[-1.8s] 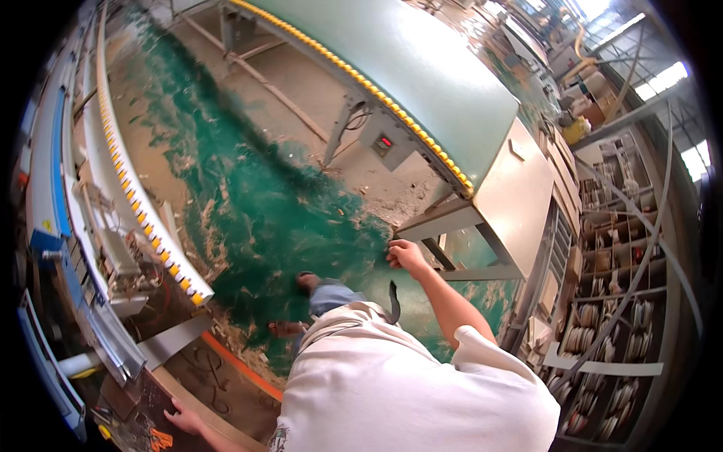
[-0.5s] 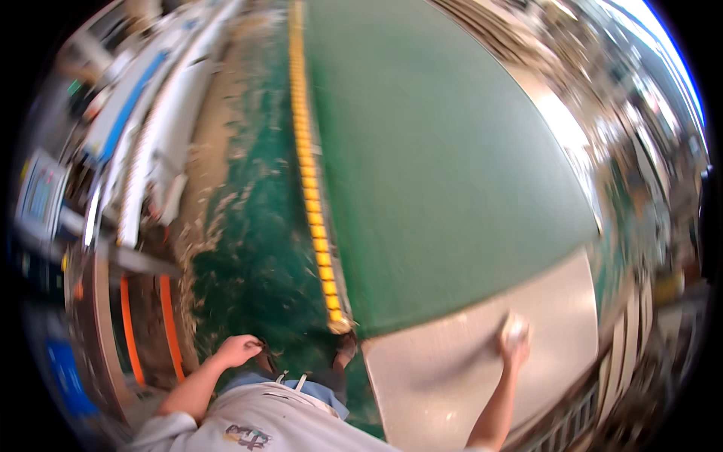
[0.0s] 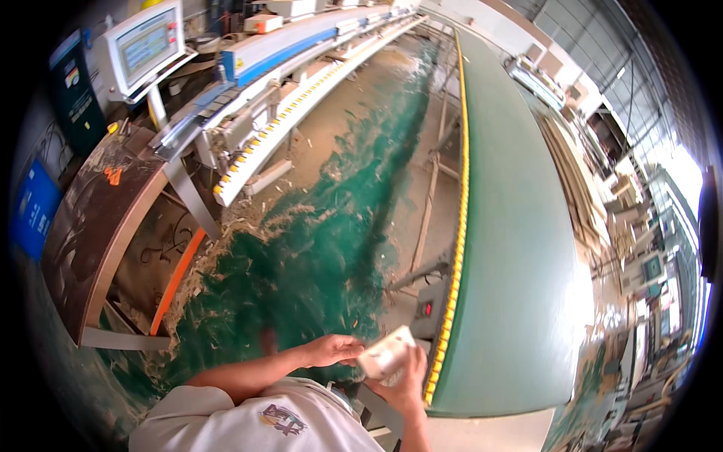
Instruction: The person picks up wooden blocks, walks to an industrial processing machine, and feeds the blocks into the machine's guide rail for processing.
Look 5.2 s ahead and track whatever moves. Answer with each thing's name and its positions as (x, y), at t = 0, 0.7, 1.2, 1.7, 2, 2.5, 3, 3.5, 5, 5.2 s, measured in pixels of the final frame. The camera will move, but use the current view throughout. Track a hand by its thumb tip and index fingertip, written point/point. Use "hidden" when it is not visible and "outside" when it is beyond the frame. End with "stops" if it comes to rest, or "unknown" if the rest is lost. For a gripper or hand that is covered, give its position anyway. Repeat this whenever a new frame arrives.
small drilled wooden block: (386, 353) (228, 114) (197, 101) (193, 90) (213, 71) (238, 62) hidden hidden hidden hidden
left hand: (357, 353)/(361, 353) (235, 191)/(243, 196) (207, 139)/(214, 145) (206, 133)/(214, 134) (215, 127)/(223, 127) (236, 106)/(242, 108) (262, 99)/(266, 104) (360, 99)/(358, 105) (411, 73)/(408, 76) (414, 62)/(411, 64)
right hand: (370, 382)/(408, 346) (263, 179)/(261, 192) (221, 130)/(222, 140) (219, 121)/(219, 132) (228, 114)/(228, 125) (247, 98)/(245, 106) (314, 97)/(312, 105) (381, 91)/(377, 96) (457, 73)/(464, 72) (455, 68)/(461, 66)

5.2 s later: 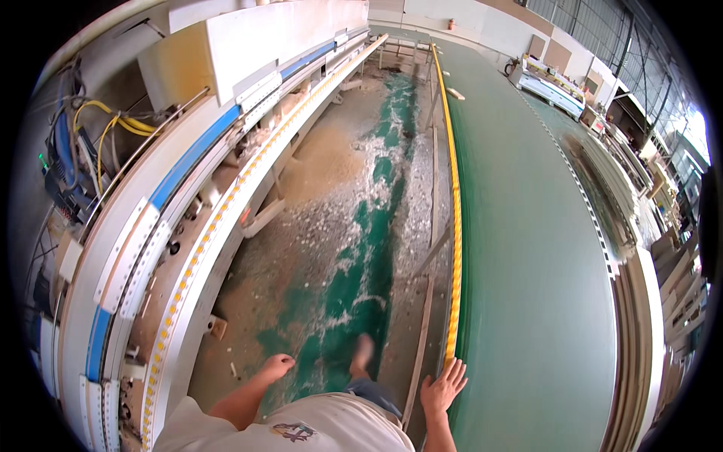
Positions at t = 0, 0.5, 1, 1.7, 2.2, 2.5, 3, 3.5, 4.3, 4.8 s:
left hand: (294, 360)/(292, 361) (320, 301)/(316, 302) (368, 165)/(367, 169) (377, 144)/(374, 146) (389, 94)/(388, 97) (398, 100)/(393, 103) (397, 70)/(396, 72) (402, 71)/(401, 73) (409, 63)/(408, 64) (406, 65)/(406, 65)
right hand: (430, 380)/(457, 360) (450, 216)/(457, 195) (445, 157)/(451, 144) (443, 100)/(445, 95) (440, 81)/(442, 77) (440, 74)/(442, 71) (440, 67)/(441, 64) (437, 58)/(438, 56) (429, 83)/(430, 85) (433, 92)/(436, 92)

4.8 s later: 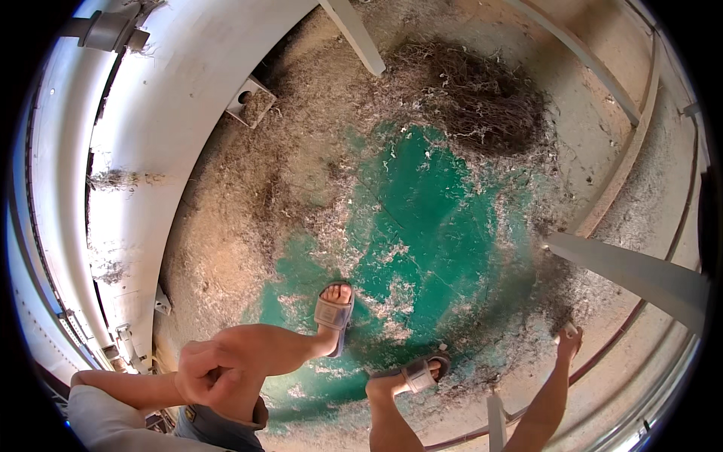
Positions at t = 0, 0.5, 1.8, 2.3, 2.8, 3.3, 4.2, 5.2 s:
stack of drilled wooden blocks: (568, 331) (347, 378) hidden hidden hidden hidden hidden hidden
left hand: (239, 371)/(242, 367) (256, 377)/(266, 373) unknown
right hand: (558, 327)/(574, 324) (343, 370)/(358, 355) unknown

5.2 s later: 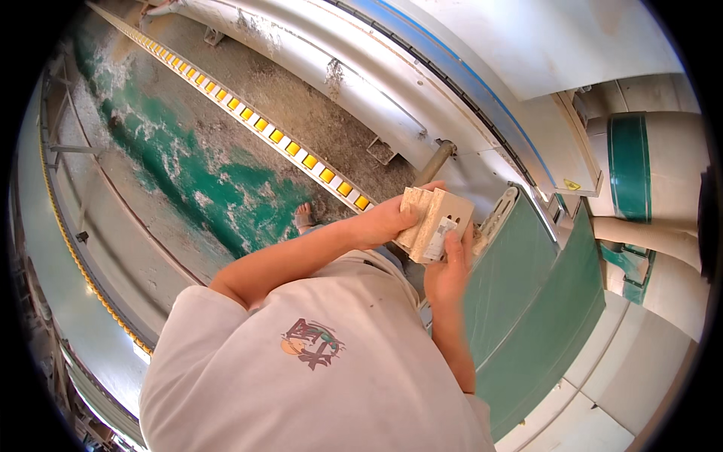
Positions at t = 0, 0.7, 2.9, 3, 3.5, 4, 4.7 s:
stack of drilled wooden blocks: (420, 220) (420, 191) (372, 221) (379, 224) (404, 224) (403, 233) (399, 232)
left hand: (422, 208)/(441, 187) (429, 189)/(406, 165) (370, 209)/(350, 185) (377, 212)/(355, 186) (408, 220)/(382, 194) (410, 231)/(376, 201) (407, 230)/(377, 200)
right hand: (454, 233)/(459, 204) (424, 211)/(449, 185) (373, 230)/(394, 193) (379, 235)/(399, 196) (405, 234)/(419, 206) (405, 244)/(415, 215) (400, 242)/(414, 210)

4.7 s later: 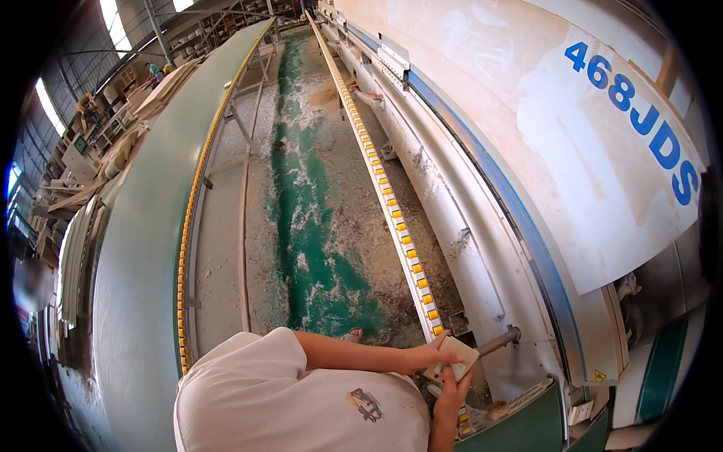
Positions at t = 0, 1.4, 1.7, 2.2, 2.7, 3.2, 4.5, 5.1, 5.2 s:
stack of drilled wooden blocks: (452, 362) (438, 362) (435, 362) (448, 362) (423, 348) (333, 253) (293, 119) (313, 137) (305, 148)
small drilled wooden block: (581, 412) (582, 418) (579, 416) (585, 407) (580, 429) (450, 305) hidden hidden hidden
left hand: (461, 357)/(447, 335) (447, 351)/(445, 353) (442, 351)/(441, 350) (454, 351)/(453, 351) (424, 336)/(425, 341) (336, 240)/(342, 245) (288, 112)/(291, 124) (302, 129)/(310, 133) (300, 137)/(311, 140)
right hand: (450, 366)/(471, 352) (573, 418)/(574, 422) (569, 412)/(571, 420) (576, 405)/(581, 410) (561, 419)/(570, 428) (463, 323)/(460, 305) (292, 112)/(295, 117) (308, 137)/(317, 141) (308, 144)/(318, 148)

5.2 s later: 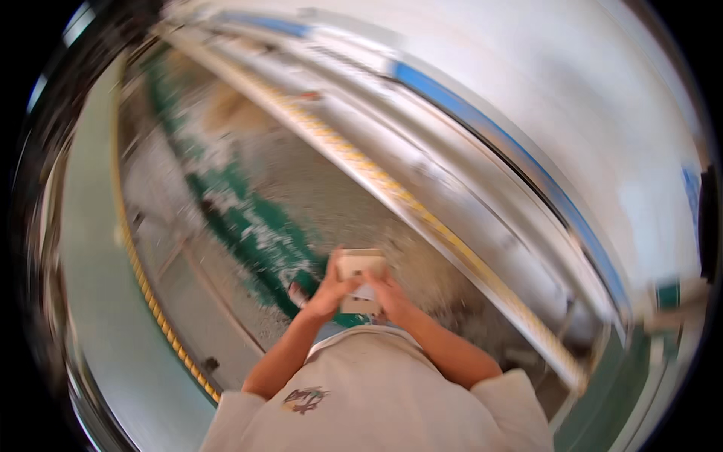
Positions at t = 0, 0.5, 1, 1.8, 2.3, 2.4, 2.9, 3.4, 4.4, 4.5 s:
small drilled wooden block: hidden hidden hidden (609, 312) (614, 327) (615, 328) (613, 346) (450, 365) (184, 134) (182, 129)
stack of drilled wooden blocks: (361, 279) (439, 365) (467, 412) (547, 398) (553, 392) (546, 396) (499, 399) (405, 397) (168, 149) (166, 144)
left hand: (360, 280)/(346, 249) (426, 359)/(440, 336) (454, 422)/(460, 393) (550, 406)/(544, 383) (557, 400)/(548, 379) (550, 404)/(542, 382) (491, 412)/(490, 388) (395, 406)/(411, 377) (159, 146)/(174, 142) (157, 139)/(172, 135)
right hand: (364, 272)/(367, 259) (534, 355)/(525, 349) (582, 337)/(581, 338) (604, 308)/(611, 316) (610, 322)/(615, 330) (611, 325)/(615, 333) (609, 357)/(605, 354) (478, 391)/(475, 365) (180, 127)/(186, 135) (179, 119)/(183, 127)

